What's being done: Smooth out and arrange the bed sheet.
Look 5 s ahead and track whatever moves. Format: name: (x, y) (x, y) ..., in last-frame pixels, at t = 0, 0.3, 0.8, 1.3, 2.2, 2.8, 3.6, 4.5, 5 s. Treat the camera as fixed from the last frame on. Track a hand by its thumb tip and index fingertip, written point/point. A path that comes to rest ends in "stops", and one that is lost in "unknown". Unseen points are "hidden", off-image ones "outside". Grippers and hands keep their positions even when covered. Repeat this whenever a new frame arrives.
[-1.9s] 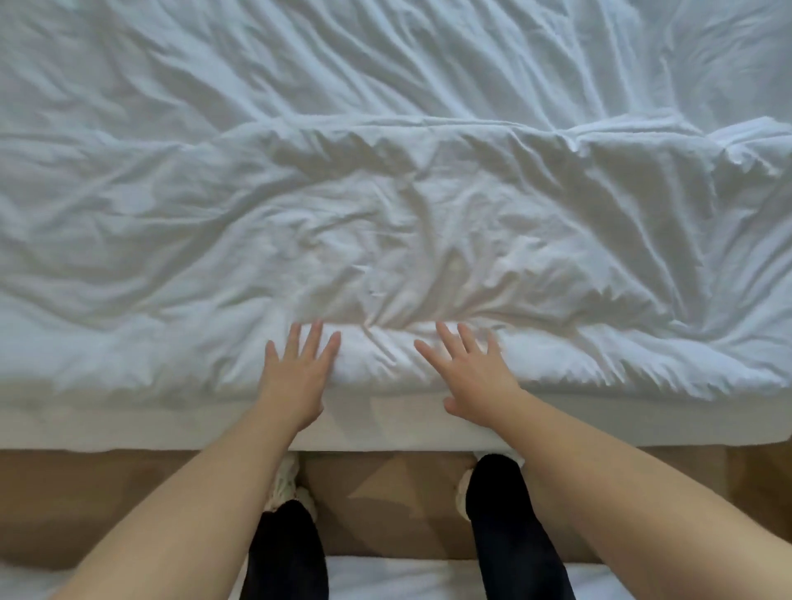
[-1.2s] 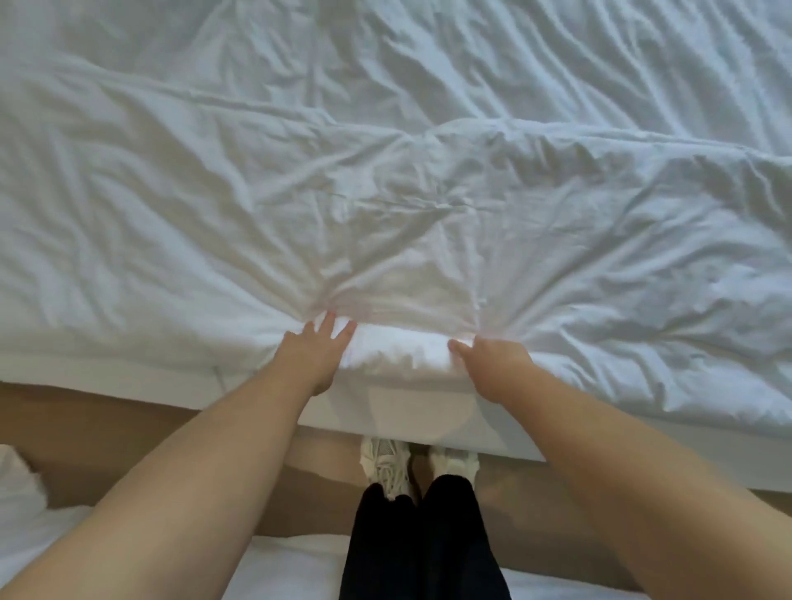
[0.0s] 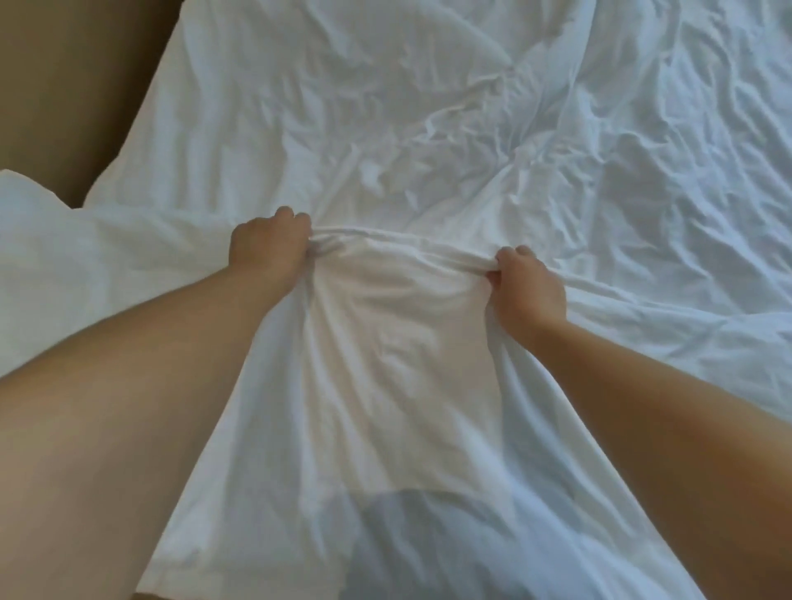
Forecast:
white duvet: (433, 266) (425, 250) (411, 198) (439, 148) (459, 139) (504, 242) (445, 322) (399, 346) (416, 398)
left hand: (285, 241)/(290, 230) (363, 266)/(314, 199) (383, 185)/(334, 116) (399, 165)/(333, 103) (384, 142)/(338, 87) (416, 116)/(407, 115) (219, 367)/(227, 336) (173, 473)/(188, 408) (67, 483)/(51, 509)
right hand: (501, 270)/(502, 274) (453, 249)/(479, 209) (402, 209)/(461, 152) (453, 103)/(468, 82) outside (525, 146)/(553, 126) (420, 400)/(409, 383) (382, 458)/(371, 423) (416, 504)/(417, 527)

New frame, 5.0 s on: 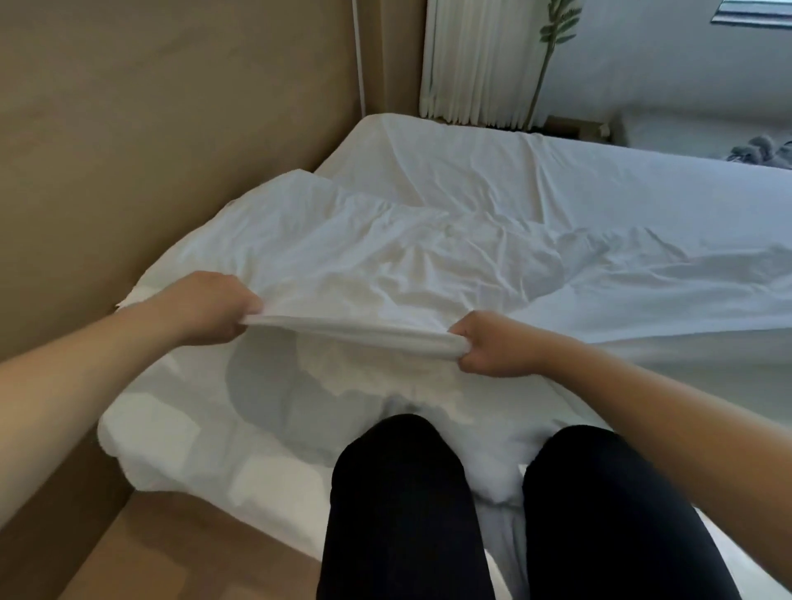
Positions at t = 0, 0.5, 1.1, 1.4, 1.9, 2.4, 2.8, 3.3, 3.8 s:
white duvet: (470, 303) (472, 329) (547, 345) (572, 344) (610, 358) (610, 360) (710, 349) (778, 320) outside
left hand: (247, 314)/(235, 323) (335, 370)/(340, 363) (381, 399)/(375, 399) (461, 409)/(468, 406) (506, 416)/(512, 413) (503, 425)/(507, 419) (572, 440)/(556, 373) (791, 454)/(732, 373) outside
right hand: (469, 362)/(470, 364) (525, 417)/(527, 405) (627, 468)/(639, 460) (711, 426)/(710, 429) (739, 436)/(725, 425) (683, 477)/(666, 455) (791, 514)/(756, 405) outside outside

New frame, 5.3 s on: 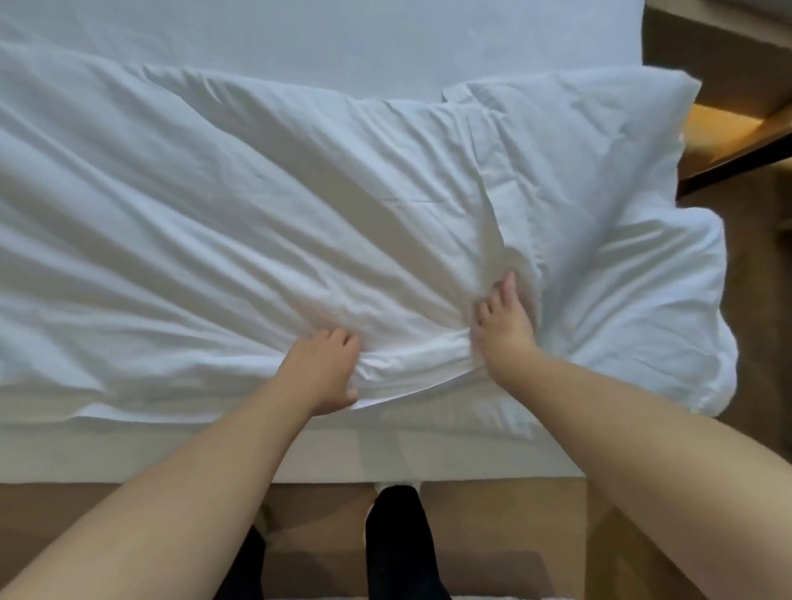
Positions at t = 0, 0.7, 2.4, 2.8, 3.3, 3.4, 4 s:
white duvet: (346, 241) (403, 255) (479, 286) (493, 257) (528, 234) (535, 229) (539, 234)
left hand: (358, 379)/(353, 349) (414, 381)/(413, 349) (503, 258)/(508, 231) (530, 170)/(515, 146) unknown
right hand: (495, 342)/(482, 304) (623, 391)/(610, 367) (677, 250)/(699, 243) (666, 169)/(669, 182) unknown

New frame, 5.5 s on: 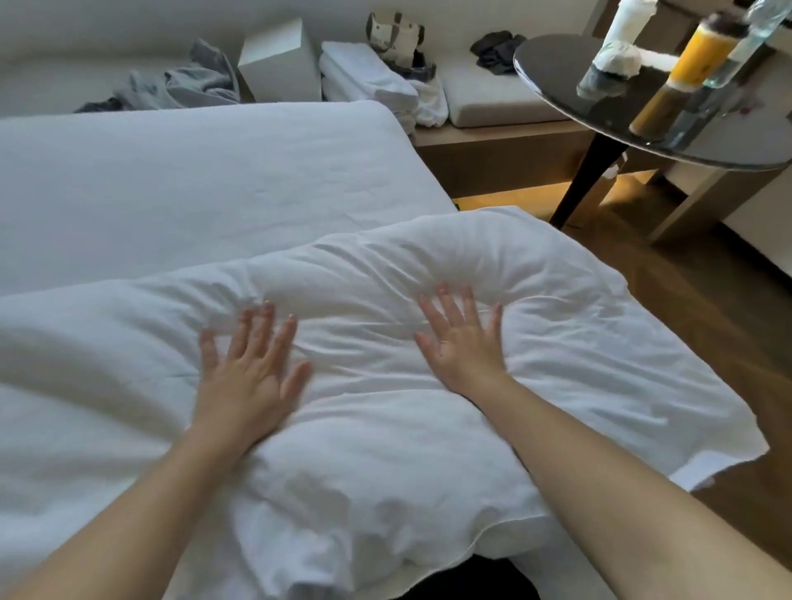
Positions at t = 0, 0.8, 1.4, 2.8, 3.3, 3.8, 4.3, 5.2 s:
white duvet: (359, 390) (207, 416) (83, 485) hidden hidden hidden hidden hidden
left hand: (305, 361)/(289, 316) outside outside unknown
right hand: (419, 330)/(422, 295) (369, 523)/(324, 459) outside/(222, 581) unknown

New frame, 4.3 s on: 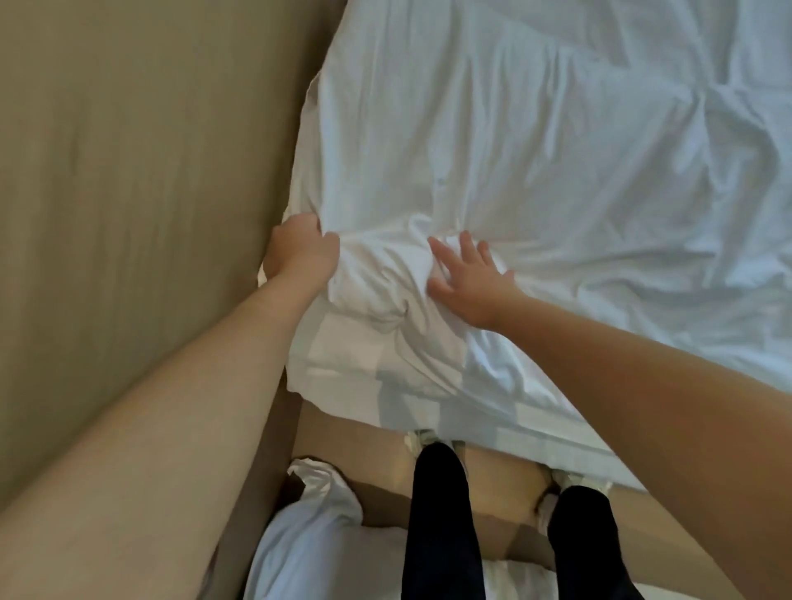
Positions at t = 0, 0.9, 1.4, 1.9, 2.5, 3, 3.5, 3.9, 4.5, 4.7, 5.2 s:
white duvet: (520, 229) (543, 254) (539, 239) (700, 288) outside outside outside outside outside outside outside
left hand: (321, 229)/(319, 242) (307, 352)/(339, 321) (444, 221)/(419, 169) (605, 284)/(568, 251) outside outside outside outside outside outside outside
right hand: (429, 277)/(432, 236) (476, 384)/(463, 383) (550, 249)/(554, 200) outside outside outside outside outside outside outside outside

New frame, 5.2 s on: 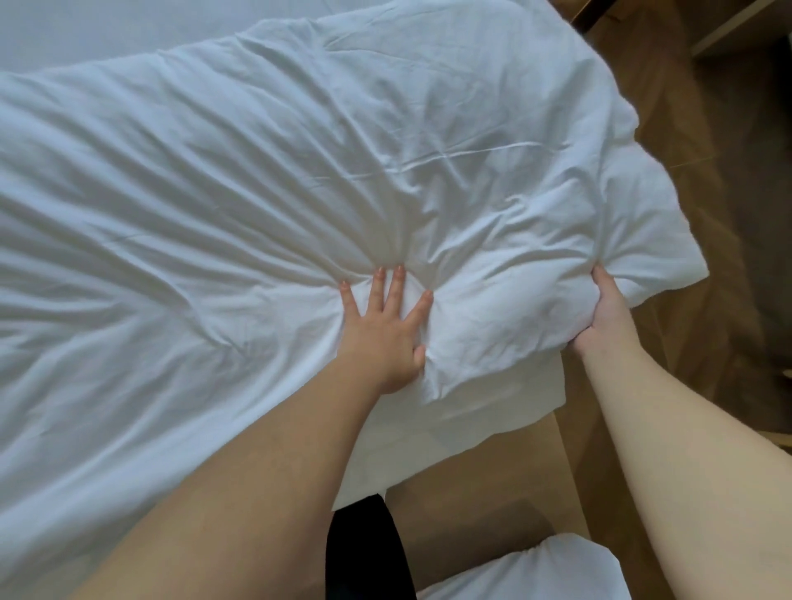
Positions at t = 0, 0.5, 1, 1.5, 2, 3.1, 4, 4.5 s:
white duvet: (334, 247) (158, 292) outside outside outside outside outside outside
left hand: (421, 342)/(427, 287) (228, 15)/(307, 85) unknown
right hand: (588, 252)/(588, 272) (360, 152)/(437, 75) outside outside outside outside outside outside

